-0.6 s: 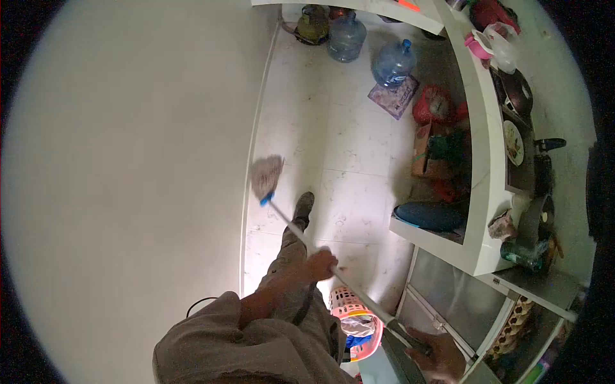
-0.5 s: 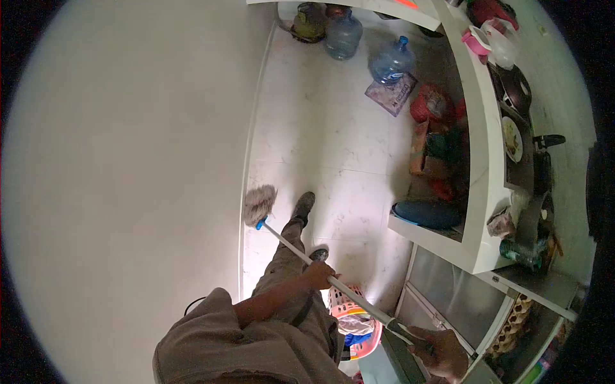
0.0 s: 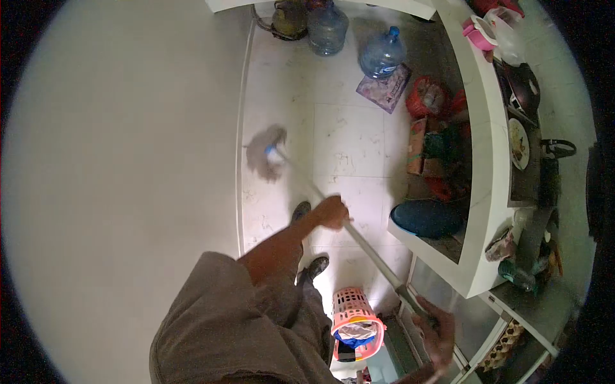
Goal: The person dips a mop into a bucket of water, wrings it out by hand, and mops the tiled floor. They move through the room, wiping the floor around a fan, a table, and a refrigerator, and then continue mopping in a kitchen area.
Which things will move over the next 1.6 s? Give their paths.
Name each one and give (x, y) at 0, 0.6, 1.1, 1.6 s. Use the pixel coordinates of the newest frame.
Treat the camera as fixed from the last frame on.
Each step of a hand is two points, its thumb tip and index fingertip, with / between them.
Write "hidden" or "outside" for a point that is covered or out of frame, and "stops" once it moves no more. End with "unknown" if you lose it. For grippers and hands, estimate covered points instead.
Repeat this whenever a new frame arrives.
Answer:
string mop with long grey handle: (322, 198) (325, 136) (358, 306) (345, 241)
left hand: (340, 224)/(339, 220) (332, 180)/(333, 165) (361, 378)/(364, 373) (351, 289)/(353, 282)
right hand: (416, 319)/(421, 298) (344, 243)/(352, 232) outside (358, 343)/(361, 336)

